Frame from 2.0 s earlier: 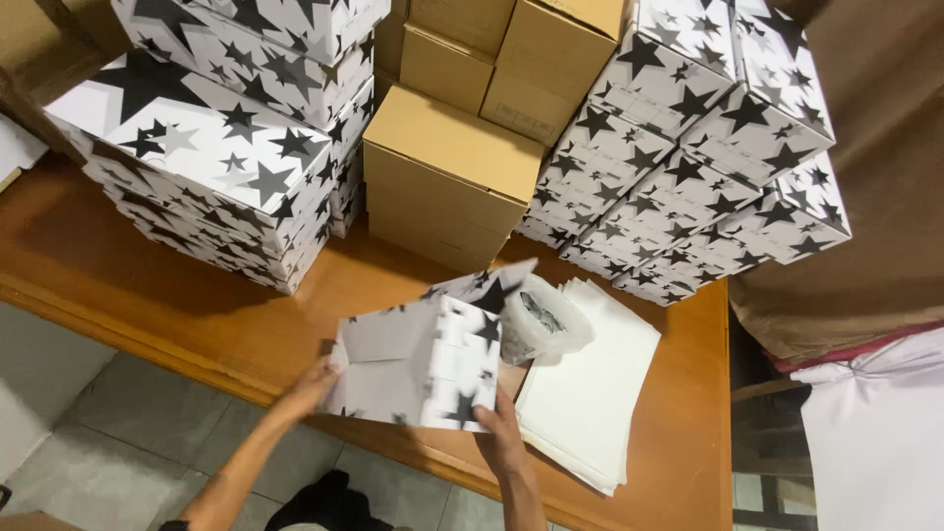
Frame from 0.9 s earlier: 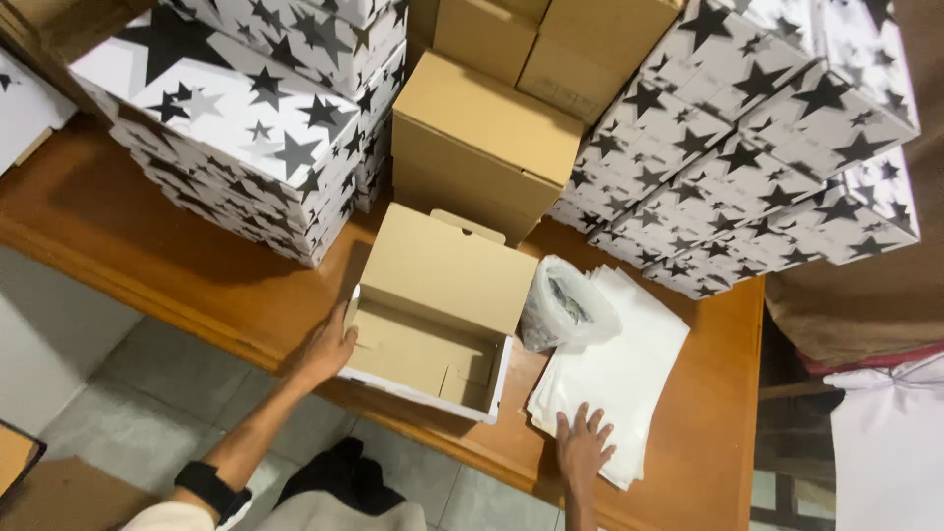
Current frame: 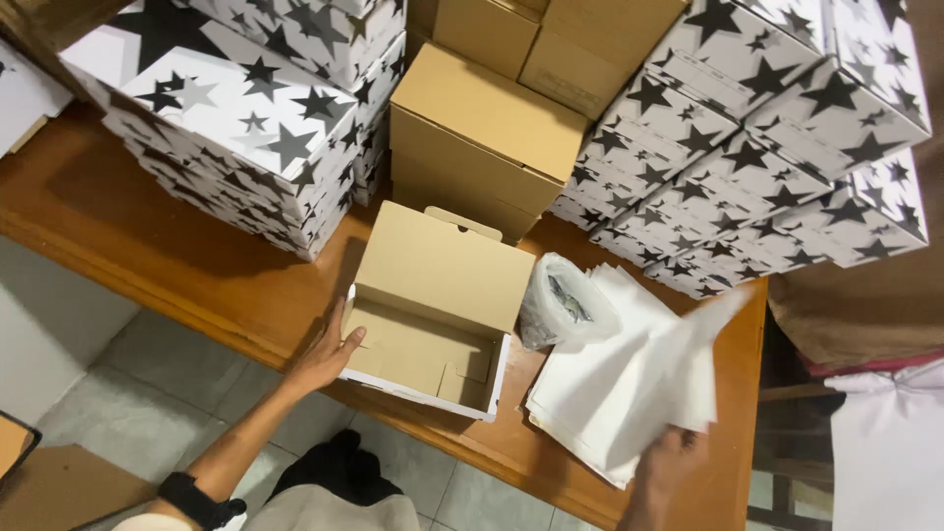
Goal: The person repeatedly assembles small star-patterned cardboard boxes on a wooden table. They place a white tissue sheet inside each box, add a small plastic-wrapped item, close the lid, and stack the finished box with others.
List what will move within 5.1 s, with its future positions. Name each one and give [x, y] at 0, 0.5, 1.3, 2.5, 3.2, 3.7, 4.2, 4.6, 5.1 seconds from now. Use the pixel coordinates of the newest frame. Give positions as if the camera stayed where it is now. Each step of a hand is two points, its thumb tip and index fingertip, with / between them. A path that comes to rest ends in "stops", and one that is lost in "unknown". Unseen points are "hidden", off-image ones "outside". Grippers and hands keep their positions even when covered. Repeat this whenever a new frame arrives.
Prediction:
star-patterned cardboard box: [432, 329] [471, 317] [471, 300] [465, 315] [421, 331] [427, 323] [441, 335] [441, 332] [434, 331]
white tissue sheet: [671, 376] [417, 324] [427, 347] [422, 352] [410, 370] [415, 357] [421, 368] stops
white tissue sheet: hidden [423, 327] [425, 351] [626, 408] stops
small plastic-wrapped packet: hidden hidden hidden hidden hidden [550, 313] [572, 322] [385, 374] [385, 374]
left hand: [360, 330]/[336, 299] [379, 337]/[380, 339] [368, 331]/[371, 336] [367, 332]/[357, 331] [369, 342]/[385, 324] [369, 393]/[394, 320] [387, 363]/[389, 312] [397, 348]/[399, 309] [393, 323]/[401, 300]
right hand: [666, 413]/[665, 403] [413, 410]/[421, 405] [486, 381]/[491, 387] [628, 425]/[665, 423] [447, 362]/[445, 354] [545, 323]/[549, 305] [581, 313]/[582, 313] [552, 313]/[546, 307] [496, 323]/[532, 292]

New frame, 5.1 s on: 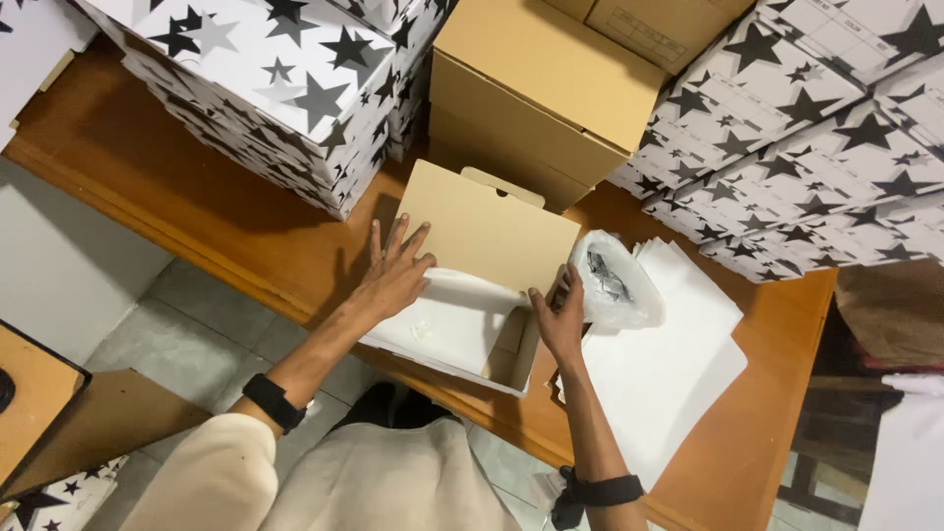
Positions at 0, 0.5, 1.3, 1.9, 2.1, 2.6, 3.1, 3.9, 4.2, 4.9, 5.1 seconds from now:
star-patterned cardboard box: [465, 295] [449, 322] [443, 314] [435, 308] [435, 313] [435, 303] [451, 290] [456, 272] [461, 266] stops
left hand: [422, 284]/[432, 259] [362, 276]/[366, 270] [379, 320]/[364, 278] [369, 329]/[342, 247] [368, 333]/[334, 252] [383, 341]/[348, 260] [418, 326]/[375, 255] [436, 308]/[375, 244] [429, 317]/[372, 243] [423, 307]/[378, 239] [419, 294]/[372, 234]
right hand: [532, 292]/[573, 261] [592, 336]/[571, 325] [493, 365]/[504, 357] [469, 375]/[493, 362] [462, 374]/[492, 358] [460, 365]/[485, 355] [472, 350]/[497, 346] [473, 333]/[501, 330] [473, 331]/[493, 310] [472, 333]/[475, 309] [470, 335]/[476, 310]

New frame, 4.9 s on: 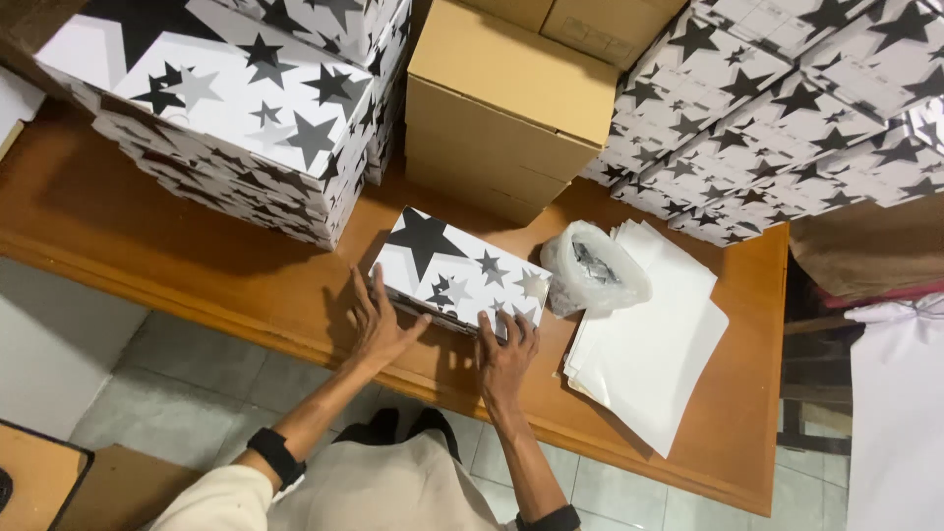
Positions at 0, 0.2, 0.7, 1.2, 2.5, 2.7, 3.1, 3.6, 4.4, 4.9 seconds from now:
star-patterned cardboard box: [459, 271] [461, 273] [462, 281] [471, 282] [477, 285] [480, 283] [478, 281] [488, 284] [503, 290] [620, 221]
left hand: [429, 325]/[375, 267] [423, 313]/[368, 264] [421, 309]/[373, 265] [430, 315]/[378, 265] [446, 331]/[398, 265] [445, 327]/[399, 266] [445, 327]/[398, 267] [444, 324]/[400, 267] [414, 330]/[371, 299] [490, 315]/[454, 251]
right hand: [481, 342]/[480, 318] [479, 343]/[481, 318] [475, 346]/[474, 322] [466, 345]/[471, 324] [461, 348]/[463, 328] [466, 343]/[467, 330] [468, 336]/[473, 327] [492, 336]/[501, 328] [552, 355]/[557, 328] [677, 306]/[663, 276]

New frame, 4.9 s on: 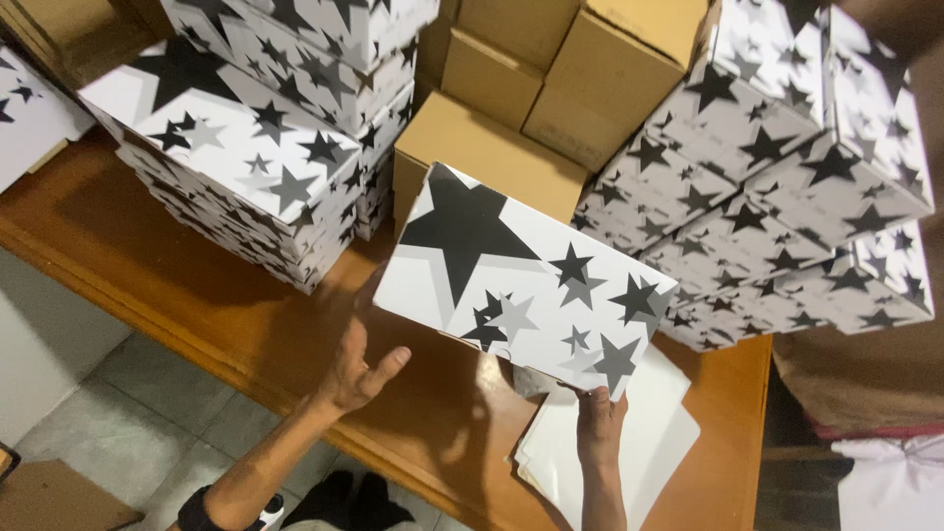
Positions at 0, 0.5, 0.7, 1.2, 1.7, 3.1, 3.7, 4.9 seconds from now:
star-patterned cardboard box: [524, 283] [341, 221] [202, 129] [140, 59] stops
star-patterned cardboard box: hidden hidden outside outside outside outside [307, 374] [380, 376]
left hand: [401, 355]/[384, 291] [238, 315]/[224, 329] [111, 210]/[69, 153] [201, 230]/[183, 155] [48, 206]/outside outside [281, 362]/[289, 352] [320, 344]/[335, 310]
right hand: [601, 386]/[599, 357] [448, 334]/[487, 288] [356, 269]/[395, 216] [296, 237]/[340, 201] [225, 297]/[226, 285] [124, 280]/[194, 242] [397, 429]/[409, 403] [359, 404]/[375, 403]

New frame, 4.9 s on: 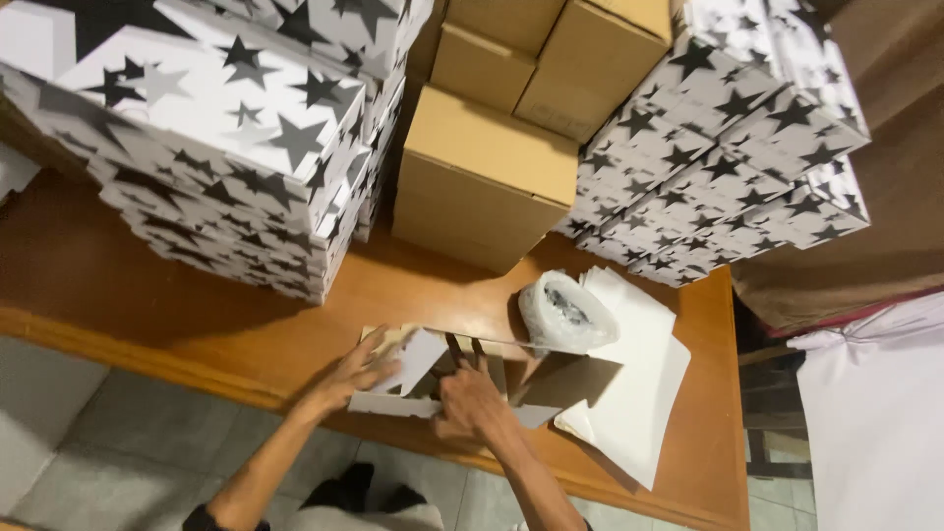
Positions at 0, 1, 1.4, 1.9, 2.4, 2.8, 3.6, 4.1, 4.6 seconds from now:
star-patterned cardboard box: [472, 378] [467, 383] [456, 384] [478, 384] [482, 385] [478, 380] [504, 339] [545, 353] [482, 399]
left hand: [391, 362]/[383, 325] [443, 407]/[460, 374] [425, 339]/[420, 304] [436, 325]/[423, 309] [428, 321]/[430, 311] [412, 360]/[390, 290] [362, 328]/[379, 325] [481, 388]/[466, 347] [398, 412]/[398, 386]
right hand: [442, 408]/[455, 403] [416, 456]/[412, 432] [456, 451]/[453, 421] [500, 448]/[536, 400] [524, 431]/[530, 416] [526, 425]/[530, 402] [542, 406]/[594, 380] [462, 469]/[529, 388] [551, 455]/[556, 425]

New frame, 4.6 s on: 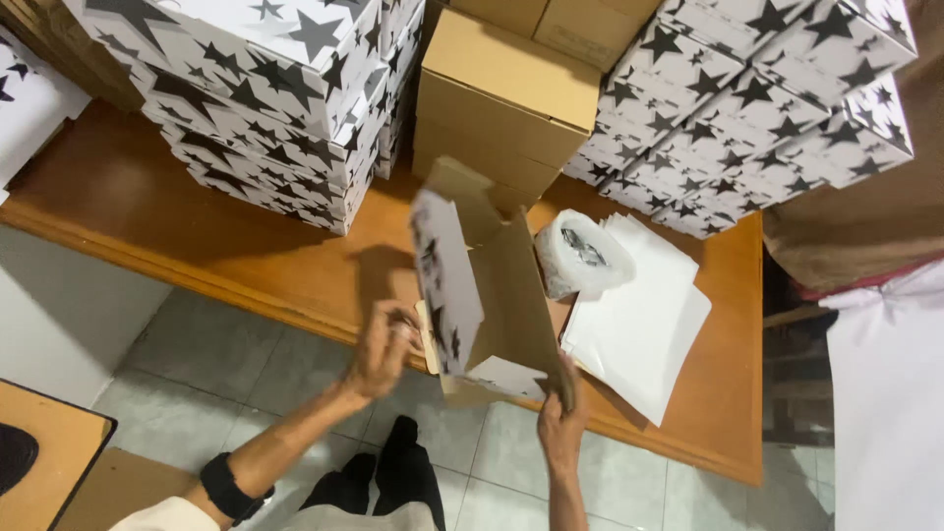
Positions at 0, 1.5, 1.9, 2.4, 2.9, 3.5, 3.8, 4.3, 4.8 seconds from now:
star-patterned cardboard box: [487, 302] [482, 287] [485, 287] [489, 291] [488, 289] [481, 295] [456, 313] [455, 309] [453, 304]
left hand: [411, 334]/[411, 313] [473, 275]/[467, 268] [467, 309]/[470, 280] [426, 299]/[424, 274] [446, 325]/[416, 270] [388, 333]/[414, 284] [363, 314]/[366, 335] [370, 293]/[367, 284] [443, 332]/[458, 309]
right hand: [556, 379]/[562, 352] [496, 354]/[548, 302] [524, 331]/[538, 296] [516, 329]/[543, 307] [521, 335]/[550, 307] [554, 305]/[587, 268] [562, 309]/[568, 263] [528, 286]/[530, 245] [491, 316]/[504, 283]

